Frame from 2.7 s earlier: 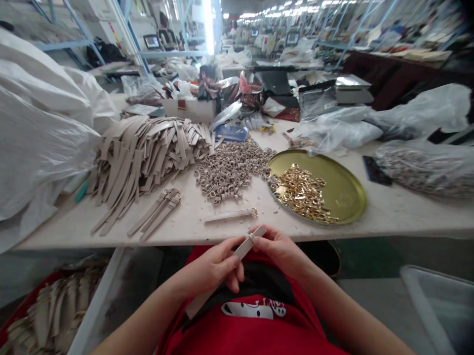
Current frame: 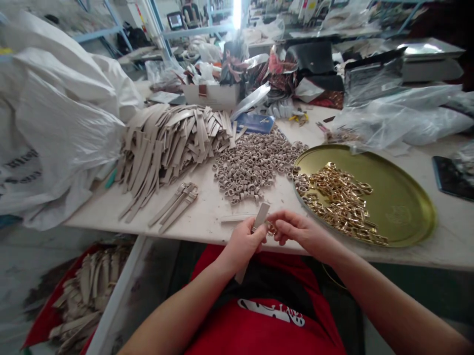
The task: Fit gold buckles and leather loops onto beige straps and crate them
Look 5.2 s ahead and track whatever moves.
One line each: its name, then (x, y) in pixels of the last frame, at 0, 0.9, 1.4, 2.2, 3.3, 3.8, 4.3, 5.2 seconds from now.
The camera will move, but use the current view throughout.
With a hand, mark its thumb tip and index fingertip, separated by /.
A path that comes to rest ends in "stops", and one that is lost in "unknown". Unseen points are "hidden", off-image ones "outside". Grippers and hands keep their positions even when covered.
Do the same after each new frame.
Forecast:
beige leather strap: (253, 240) (254, 263) (260, 254) (261, 251) (259, 265) (254, 233) (255, 224) (263, 258)
gold buckle: (272, 230) (273, 253) (262, 249) (259, 250) (253, 265) hidden hidden hidden
beige leather loop: hidden hidden hidden hidden hidden (267, 183) (265, 220) (271, 259)
left hand: (271, 224)/(267, 232) (263, 273)/(261, 286) (264, 264)/(265, 263) (267, 253)/(262, 262) (266, 271)/(251, 280) (257, 230)/(256, 235) (257, 225)/(255, 233) (266, 268)/(272, 267)
right hand: (273, 227)/(267, 224) (277, 260)/(265, 250) (267, 253)/(264, 254) (270, 249)/(270, 258) (262, 272)/(267, 275) (270, 185)/(268, 186) (267, 219)/(270, 223) (273, 257)/(270, 253)

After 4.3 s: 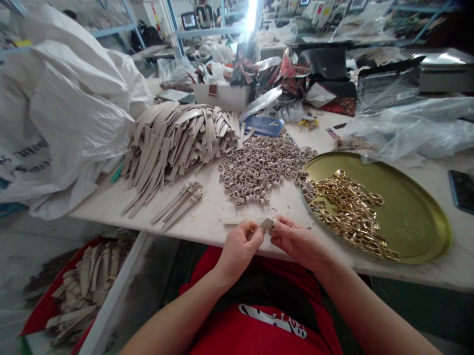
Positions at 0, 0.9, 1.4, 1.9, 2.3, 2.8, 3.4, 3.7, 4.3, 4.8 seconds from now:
beige leather strap: (259, 229) (266, 264) (261, 252) (261, 262) (263, 277) (263, 290) (263, 222) (251, 217) stops
beige leather strap: hidden hidden hidden hidden hidden hidden hidden (207, 147) (274, 254) (251, 263)
gold buckle: hidden hidden hidden (281, 258) (290, 273) (294, 293) (287, 254) (284, 237) (280, 213) (280, 213)
beige leather loop: (271, 226) (276, 266) (267, 256) (271, 262) (270, 280) (271, 298) (269, 220) hidden hidden hidden
left hand: (263, 230)/(260, 239) (271, 276)/(277, 275) (263, 256)/(260, 249) (271, 268)/(264, 266) (277, 293)/(273, 283) (282, 313)/(273, 309) (260, 230)/(256, 226) (211, 162)/(208, 158) (246, 277)/(247, 279) (260, 246)/(265, 235)
right hand: (274, 225)/(276, 229) (278, 265)/(275, 261) (274, 255)/(266, 251) (274, 260)/(280, 270) (274, 281)/(277, 281) (279, 291)/(275, 290) (273, 229)/(273, 217) (265, 225)/(262, 210) (291, 226)/(288, 238) (288, 185)/(285, 183)

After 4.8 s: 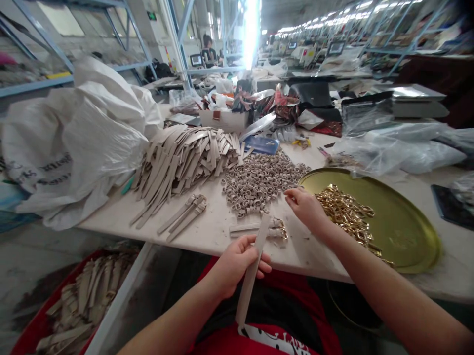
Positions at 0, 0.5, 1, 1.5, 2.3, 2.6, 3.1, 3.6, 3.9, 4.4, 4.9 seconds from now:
beige leather strap: (253, 268) (250, 247) (256, 238) (266, 266) (263, 240) (258, 231) (260, 244) (253, 267) (250, 264) (252, 252) (263, 252)
gold buckle: hidden hidden hidden hidden hidden hidden (312, 211) (274, 261) (270, 265) (270, 248) (274, 242)
beige leather loop: hidden (276, 196) (279, 224) (279, 259) (262, 241) hidden hidden hidden hidden hidden hidden
left hand: (261, 251)/(265, 242) (255, 238)/(259, 230) (255, 240)/(259, 243) (264, 272)/(258, 285) (269, 245)/(271, 240) (262, 232)/(262, 240) (266, 246)/(265, 253) (271, 262)/(268, 265) (269, 262)/(265, 267) (263, 244)/(262, 254) (263, 254)/(262, 267)
right hand: (285, 197)/(282, 195) (276, 197)/(277, 197) (281, 220)/(278, 227) (281, 255)/(281, 253) (298, 216)/(297, 217) (319, 202)/(318, 204) (313, 213)/(314, 215) (274, 266)/(276, 268) (270, 269)/(270, 258) (270, 250)/(267, 245) (278, 242)/(271, 235)

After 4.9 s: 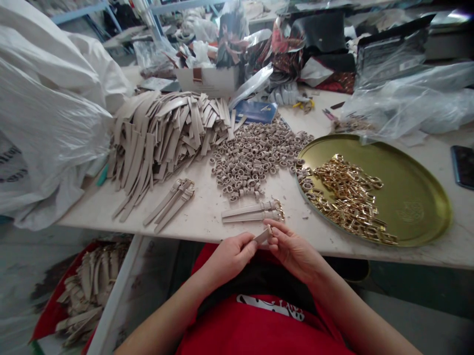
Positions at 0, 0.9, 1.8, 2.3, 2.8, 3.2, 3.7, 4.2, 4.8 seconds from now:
beige leather strap: (256, 242) (254, 266) (260, 257) (250, 220) (254, 226) (258, 259) (257, 258) (253, 250) (261, 260)
gold buckle: (269, 231) (257, 266) (254, 255) hidden hidden hidden hidden (280, 239) (281, 259)
beige leather loop: hidden hidden hidden (267, 173) (266, 217) (269, 255) (265, 263) (263, 247) (267, 260)
left hand: (256, 244)/(255, 256) (261, 272)/(258, 277) (266, 262)/(254, 274) (254, 223)/(258, 222) (257, 224)/(259, 233) (262, 266)/(267, 264) (261, 265)/(256, 252) (264, 255)/(261, 252) (274, 267)/(272, 263)
right hand: (273, 232)/(266, 222) (266, 265)/(264, 269) (261, 263)/(269, 262) (270, 170)/(271, 173) (268, 217)/(267, 214) (272, 260)/(268, 250) (271, 262)/(264, 256) (269, 240)/(275, 245) (268, 260)/(267, 263)

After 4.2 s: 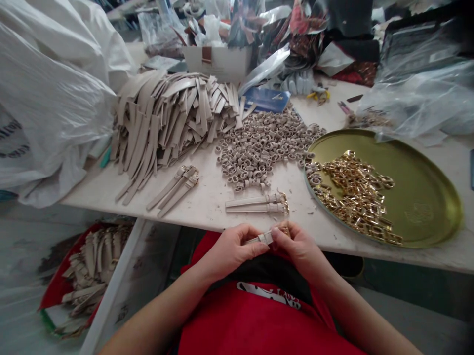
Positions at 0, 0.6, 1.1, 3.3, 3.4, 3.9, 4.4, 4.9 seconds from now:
beige leather strap: (256, 240) (264, 250) (267, 226) hidden hidden hidden hidden hidden
beige leather strap: hidden hidden hidden hidden hidden hidden (200, 159) (228, 249)
gold buckle: (284, 231) (284, 250) hidden hidden hidden hidden hidden hidden
beige leather loop: (267, 238) (270, 250) hidden hidden hidden hidden hidden hidden
left hand: (268, 245)/(265, 242) (277, 257)/(275, 253) (277, 238)/(272, 207) (81, 237)/(81, 225) (135, 195)/(141, 187) (193, 152)/(194, 152) (197, 170)/(194, 169) (238, 238)/(243, 230)
right hand: (273, 231)/(278, 236) (271, 250)/(270, 253) (283, 228)/(276, 209) (276, 221)/(275, 213) (277, 221)/(275, 212) (279, 217)/(278, 209) (281, 218)/(277, 212) (273, 191)/(268, 185)

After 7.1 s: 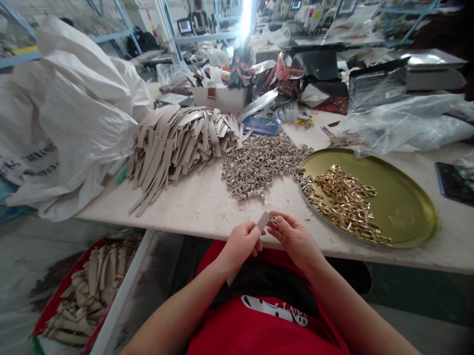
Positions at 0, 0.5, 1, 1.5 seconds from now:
beige leather strap: (250, 241) (257, 236) (262, 249) (266, 251)
gold buckle: (273, 224) (272, 226) (271, 244) (270, 250)
left hand: (259, 230)/(264, 237) (260, 235)/(265, 243) (264, 249)/(265, 263) (269, 257)/(268, 271)
right hand: (277, 219)/(273, 215) (272, 229)/(273, 214) (270, 252)/(265, 237) (274, 253)/(269, 247)

